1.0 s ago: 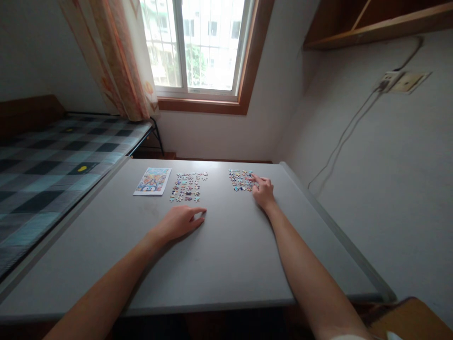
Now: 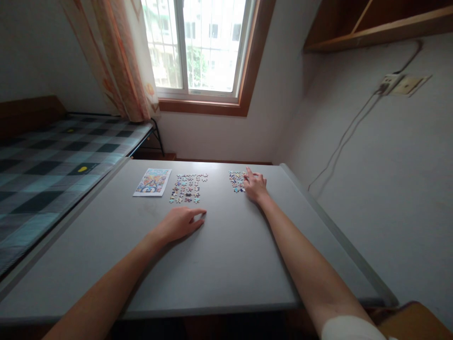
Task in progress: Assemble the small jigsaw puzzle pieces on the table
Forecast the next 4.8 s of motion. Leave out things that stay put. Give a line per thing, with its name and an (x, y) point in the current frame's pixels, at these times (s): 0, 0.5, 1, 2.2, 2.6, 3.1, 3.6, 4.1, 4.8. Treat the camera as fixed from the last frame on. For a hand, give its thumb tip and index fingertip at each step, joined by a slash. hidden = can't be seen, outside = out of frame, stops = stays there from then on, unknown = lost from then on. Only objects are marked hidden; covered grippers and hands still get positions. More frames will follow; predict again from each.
right hand: (246, 181)/(246, 167) (248, 177)/(249, 164) (255, 178)/(255, 165) (257, 176)/(250, 176) (253, 177)/(249, 176) (253, 177)/(252, 175) (254, 184)/(253, 178) (255, 184)/(255, 179) (256, 188)/(253, 183)

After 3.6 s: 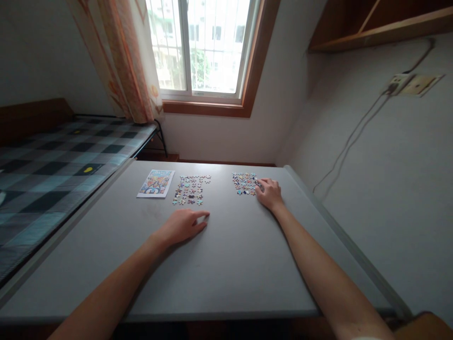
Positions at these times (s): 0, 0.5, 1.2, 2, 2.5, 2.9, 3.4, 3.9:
right hand: (257, 186)/(256, 181) (259, 186)/(258, 181) (259, 191)/(257, 185) (268, 193)/(260, 189) (262, 194)/(259, 194) (264, 193)/(259, 191) (255, 195)/(250, 194) (254, 194)/(252, 194)

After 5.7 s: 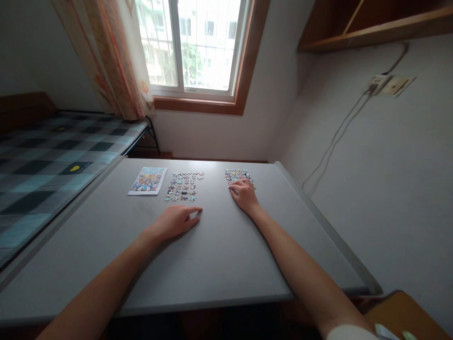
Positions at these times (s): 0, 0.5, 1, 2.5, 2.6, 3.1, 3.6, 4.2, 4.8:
right hand: (231, 189)/(228, 190) (228, 185)/(228, 184) (226, 186)/(227, 187) (231, 190)/(228, 189) (231, 190)/(228, 190) (225, 190)/(226, 185) (222, 187)/(226, 182) (221, 182)/(226, 179) (219, 180)/(226, 177)

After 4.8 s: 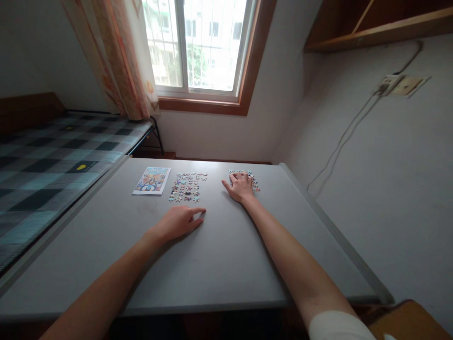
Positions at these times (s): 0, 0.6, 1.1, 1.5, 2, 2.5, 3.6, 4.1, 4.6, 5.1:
right hand: (223, 181)/(229, 178) (222, 174)/(229, 172) (230, 169)/(234, 167) (238, 175)/(237, 172) (237, 174)/(235, 172) (240, 178)/(235, 176) (239, 179)/(237, 178) (241, 183)/(239, 177) (238, 185)/(236, 179) (238, 186)/(238, 182)

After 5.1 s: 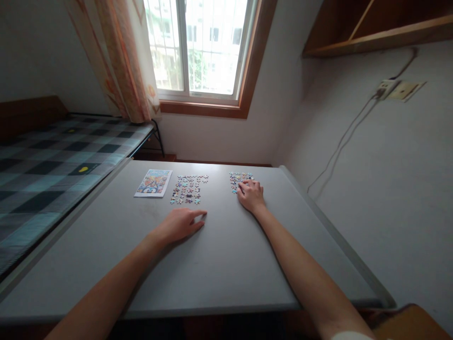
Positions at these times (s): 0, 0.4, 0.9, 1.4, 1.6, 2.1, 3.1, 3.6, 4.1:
right hand: (239, 189)/(238, 185) (236, 189)/(237, 185) (245, 192)/(242, 187) (241, 195)/(240, 188) (245, 194)/(242, 188) (257, 191)/(253, 184) (252, 194)/(246, 194) (269, 193)/(260, 191) (249, 188)/(246, 182)

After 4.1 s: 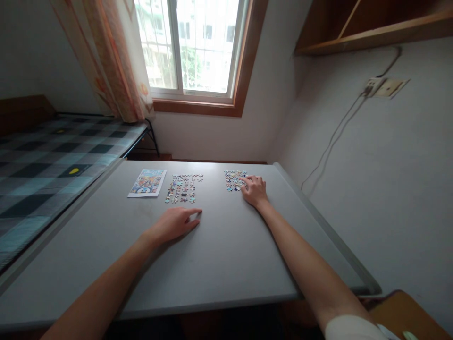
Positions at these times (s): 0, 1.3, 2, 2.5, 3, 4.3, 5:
right hand: (243, 185)/(241, 180) (238, 182)/(238, 181) (237, 182)/(239, 181) (256, 182)/(252, 176) (247, 184)/(246, 179) (241, 180)/(243, 174) (233, 182)/(236, 178)

